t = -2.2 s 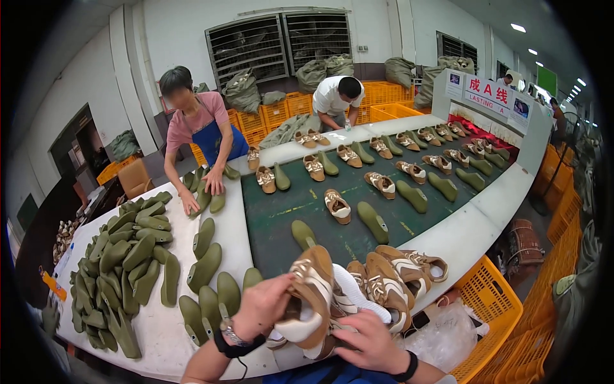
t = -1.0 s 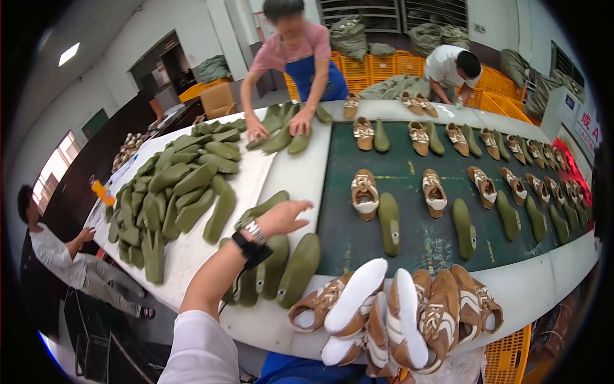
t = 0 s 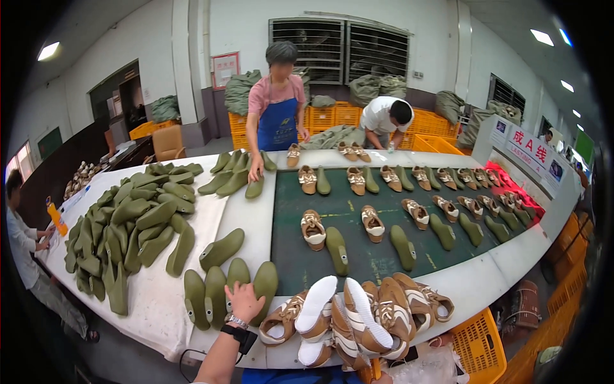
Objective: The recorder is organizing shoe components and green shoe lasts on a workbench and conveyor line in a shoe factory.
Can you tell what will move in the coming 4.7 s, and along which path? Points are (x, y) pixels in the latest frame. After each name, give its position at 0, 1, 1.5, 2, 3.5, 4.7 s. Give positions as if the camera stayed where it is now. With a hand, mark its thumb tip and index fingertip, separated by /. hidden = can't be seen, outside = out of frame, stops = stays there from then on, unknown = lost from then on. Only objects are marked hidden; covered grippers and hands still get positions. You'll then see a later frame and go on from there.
left hand: (266, 302)/(254, 288) (254, 308)/(240, 305) (256, 284)/(243, 282) (251, 304)/(238, 301) (222, 255)/(212, 247) (182, 269)/(173, 252)
right hand: (375, 381)/(378, 373) (375, 379)/(377, 375) (374, 379)/(376, 373) (371, 379)/(374, 375) (372, 383)/(377, 378) outside

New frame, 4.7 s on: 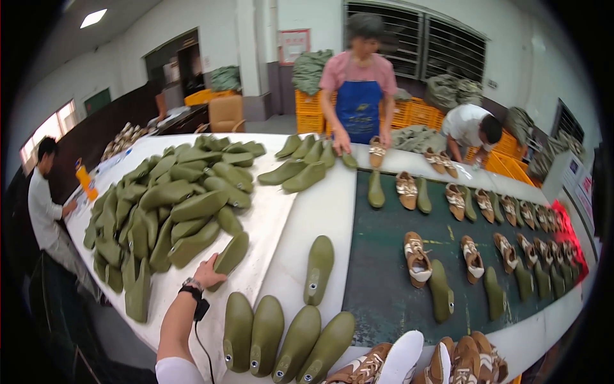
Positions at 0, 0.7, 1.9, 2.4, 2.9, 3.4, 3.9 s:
green shoe last: (228, 257) (319, 269) stops
green shoe last: (228, 220) (228, 220) (228, 214) (219, 252) (225, 246) (220, 268) (279, 223)
green shoe last: (200, 205) (200, 205) (200, 205) (200, 205) (252, 202) (261, 216) (261, 216)
left hand: (227, 279)/(217, 253) (263, 263)/(262, 242) (242, 223)/(235, 211) (209, 267)/(209, 261) (221, 232)/(212, 222) (216, 280)/(215, 263) (274, 242)/(267, 220)

